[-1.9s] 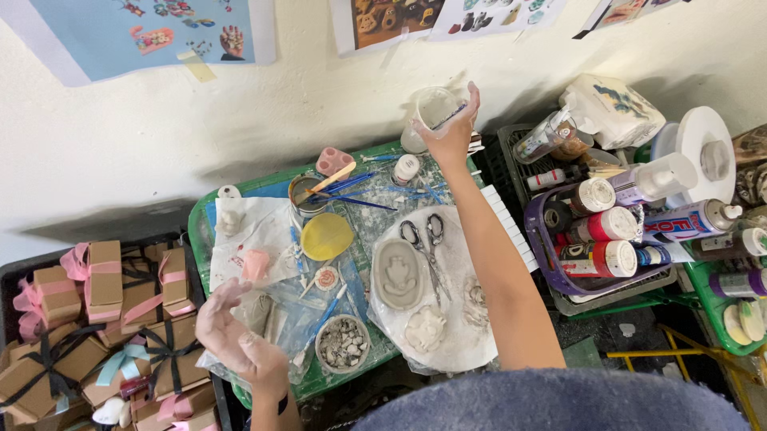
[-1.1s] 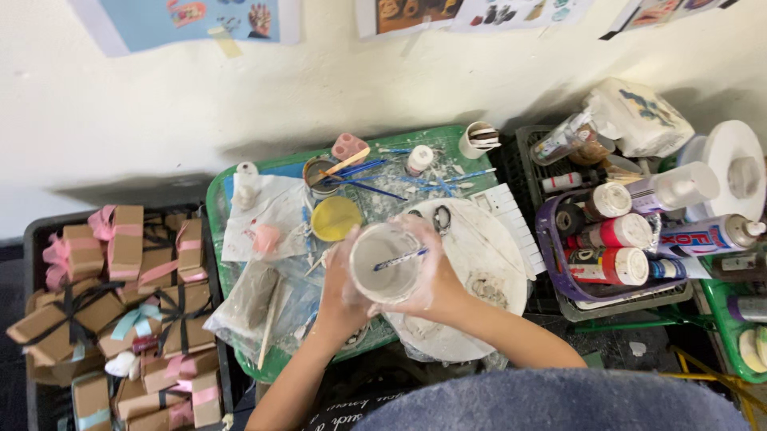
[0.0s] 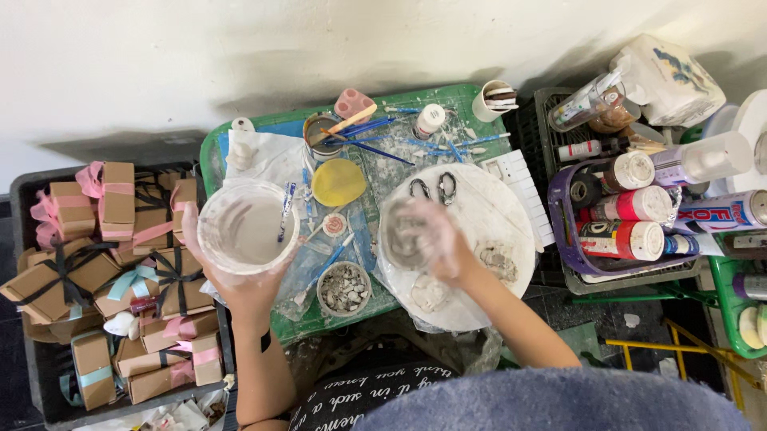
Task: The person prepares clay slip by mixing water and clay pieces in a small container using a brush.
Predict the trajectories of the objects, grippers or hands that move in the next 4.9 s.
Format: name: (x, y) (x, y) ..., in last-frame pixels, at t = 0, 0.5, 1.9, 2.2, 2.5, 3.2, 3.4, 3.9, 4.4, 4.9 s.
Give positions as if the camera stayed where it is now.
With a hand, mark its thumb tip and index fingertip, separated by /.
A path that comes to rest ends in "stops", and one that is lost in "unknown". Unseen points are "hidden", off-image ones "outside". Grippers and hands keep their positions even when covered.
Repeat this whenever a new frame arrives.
translucent plastic cup: (248, 229) (250, 234) (251, 239) (251, 240) (253, 238) (254, 239) (264, 241) (297, 253) (295, 267) (298, 277)
clay-stained blue paintbrush: (286, 212) (288, 217) (290, 222) (288, 223) (290, 223) (291, 223) (299, 226) (323, 238) (324, 253) (327, 264)
oval gray clay dish: (404, 239) (401, 247) (472, 192) (456, 193) (468, 197) (481, 204) (462, 200) stops
black-handled scissors: (435, 206) (435, 206) (435, 206) (435, 206) (435, 206) (435, 206) (435, 206) (411, 236) (395, 259) (402, 248)
left hand: (299, 240)/(187, 208) (300, 246)/(192, 215) (302, 245)/(196, 218) (302, 244)/(197, 219) (302, 247)/(196, 222) (303, 246)/(197, 221) (310, 248)/(206, 219) (319, 257)/(249, 232) (321, 272)/(253, 245) (320, 273)/(251, 259)
right hand: (415, 230)/(409, 205) (400, 253)/(386, 236) (454, 176)/(495, 130) (432, 177)/(462, 137) (448, 171)/(476, 132) (459, 177)/(482, 140) (428, 194)/(437, 153) (412, 217)/(406, 172) (391, 234)/(376, 193) (387, 237)/(380, 194)

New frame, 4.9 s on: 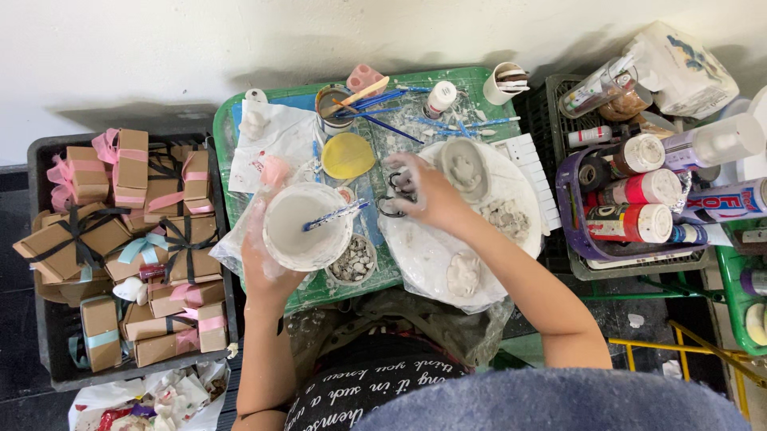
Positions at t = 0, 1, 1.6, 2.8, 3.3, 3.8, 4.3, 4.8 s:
translucent plastic cup: (307, 226) (341, 271) (305, 261) (303, 255) (307, 254) stops
clay-stained blue paintbrush: (336, 215) (347, 271) (370, 250) (367, 250) (368, 250) (371, 249) (367, 248) (362, 246)
left hand: (327, 229)/(263, 199) (334, 264)/(317, 251) (304, 268)/(309, 242) (303, 266)/(330, 238) (304, 265)/(334, 235) (311, 266)/(340, 235) (313, 256)/(321, 228) (312, 263)/(321, 228)
right hand: (394, 204)/(389, 160) (378, 272)/(369, 266) (421, 260)/(409, 252) (411, 261)/(401, 252) (410, 261)/(399, 252) (412, 261)/(401, 250) (407, 262)/(396, 248) (396, 258)/(381, 241)

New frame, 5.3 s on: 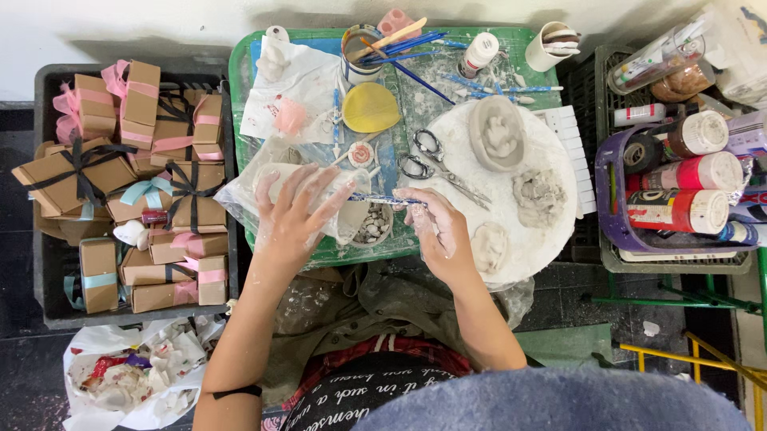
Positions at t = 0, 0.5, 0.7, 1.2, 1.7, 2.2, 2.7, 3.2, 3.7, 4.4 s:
translucent plastic cup: (321, 199) (323, 197) (321, 200) (321, 200) (320, 200) (318, 199) (320, 198) (320, 197) (324, 194) (343, 101)
clay-stained blue paintbrush: (383, 199) (382, 197) (384, 200) (381, 201) (376, 201) (378, 198) (377, 197) (376, 193) (362, 188) (388, 101)
left hand: (323, 212)/(350, 181) (320, 217)/(348, 178) (318, 214)/(352, 180) (319, 218)/(348, 178) (320, 216)/(345, 176) (322, 213)/(351, 178) (320, 212)/(347, 176) (322, 210)/(350, 177) (328, 220)/(309, 161) (377, 144)/(294, 55)
right hand: (417, 214)/(401, 195) (419, 216)/(402, 195) (417, 210)/(404, 196) (417, 211)/(403, 195) (403, 212)/(389, 196) (400, 213)/(391, 190) (400, 211)/(390, 188) (397, 205)/(391, 182) (408, 203)/(403, 176) (370, 230)/(376, 221)

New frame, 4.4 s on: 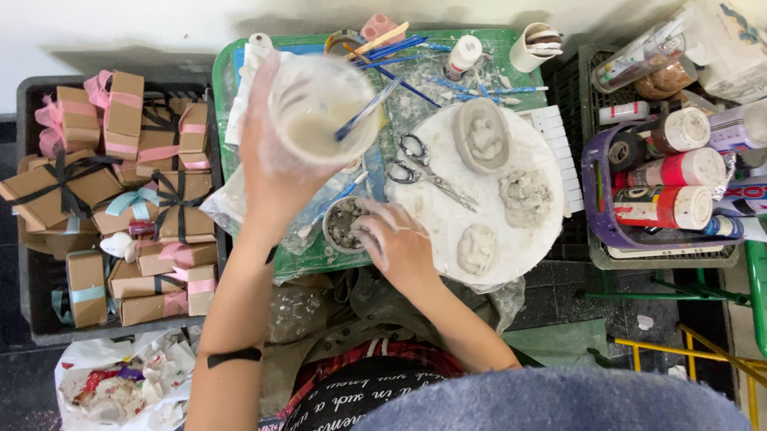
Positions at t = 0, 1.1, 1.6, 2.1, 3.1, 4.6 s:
translucent plastic cup: (321, 110) outside outside outside (536, 6) (507, 15)
clay-stained blue paintbrush: (367, 109) outside outside outside (579, 1) outside
left hand: (359, 151)/(268, 67) outside outside (531, 28)/outside (523, 44)/outside (367, 262)/(323, 209)
right hand: (357, 236)/(363, 227) (363, 227)/(363, 218) (540, 216)/(540, 197) (564, 235)/(569, 216) (556, 232)/(559, 215) (385, 250)/(383, 241)

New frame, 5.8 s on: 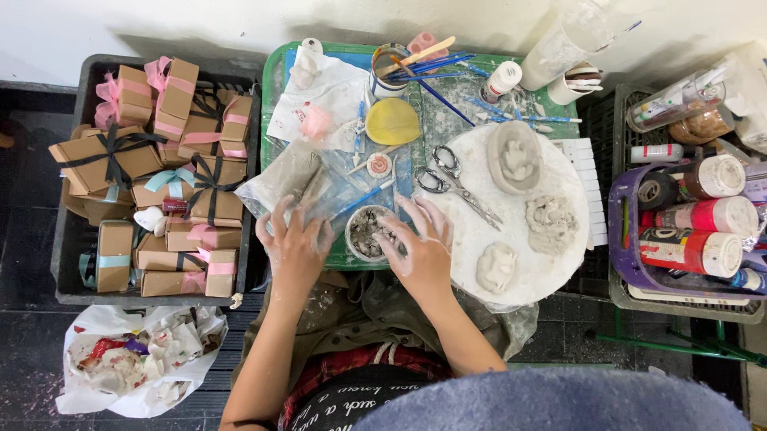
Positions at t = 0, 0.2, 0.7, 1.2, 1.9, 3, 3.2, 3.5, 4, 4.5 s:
blue sculpting tool with white tips: (363, 198) (363, 198) (430, 225) (404, 220) (397, 215) (394, 211) (393, 202) (399, 209) stops
left hand: (325, 224)/(319, 220) (316, 218)/(311, 211) (363, 239)/(367, 222) (396, 268)/(353, 194) (379, 268)/(336, 199) (398, 260)/(359, 191) (398, 261)/(360, 192) (398, 260)/(358, 194) stops
right hand: (379, 237)/(384, 221) (391, 234)/(389, 217) (434, 215)/(414, 216) (392, 218)/(382, 213) (380, 217)/(370, 212) (397, 204)/(387, 202) (396, 196)/(387, 195) (400, 202)/(393, 213) (407, 201)/(398, 212) (401, 203)/(392, 213)

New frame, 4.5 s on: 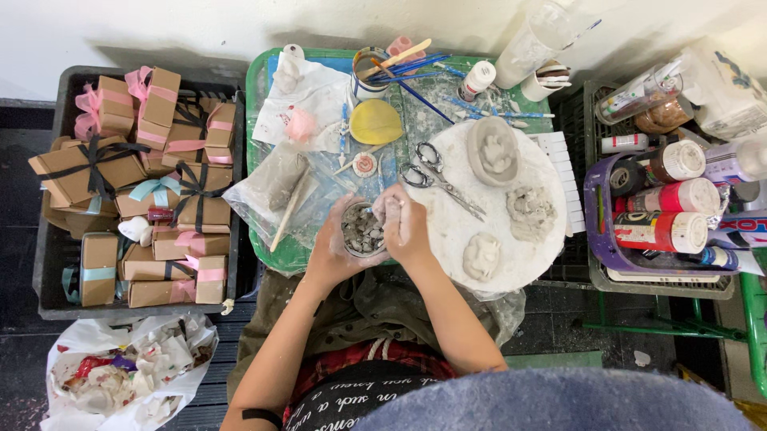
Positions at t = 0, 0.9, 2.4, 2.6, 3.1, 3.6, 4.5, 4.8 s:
small round container of clay pieces: (363, 229) (364, 227) (359, 228) (364, 228) (358, 233) (365, 229) (365, 230) (372, 215)
blue sculpting tool with white tips: (387, 210) (392, 215) hidden (378, 219) (355, 201) (383, 218) (385, 213) (399, 209)
left hand: (388, 255)/(350, 195) (388, 257)/(351, 194) (383, 246)/(344, 192) (389, 253)/(340, 195) (388, 253)/(337, 192) (391, 253)/(338, 191) (389, 247)/(355, 198) (397, 231)/(364, 183)
right hand: (390, 197)/(381, 208) (403, 192)/(393, 202) (365, 237)/(372, 245) (399, 193)/(392, 212) (349, 188)/(348, 199) (410, 192)/(400, 209) (380, 208)/(381, 208) (383, 199)/(389, 201)

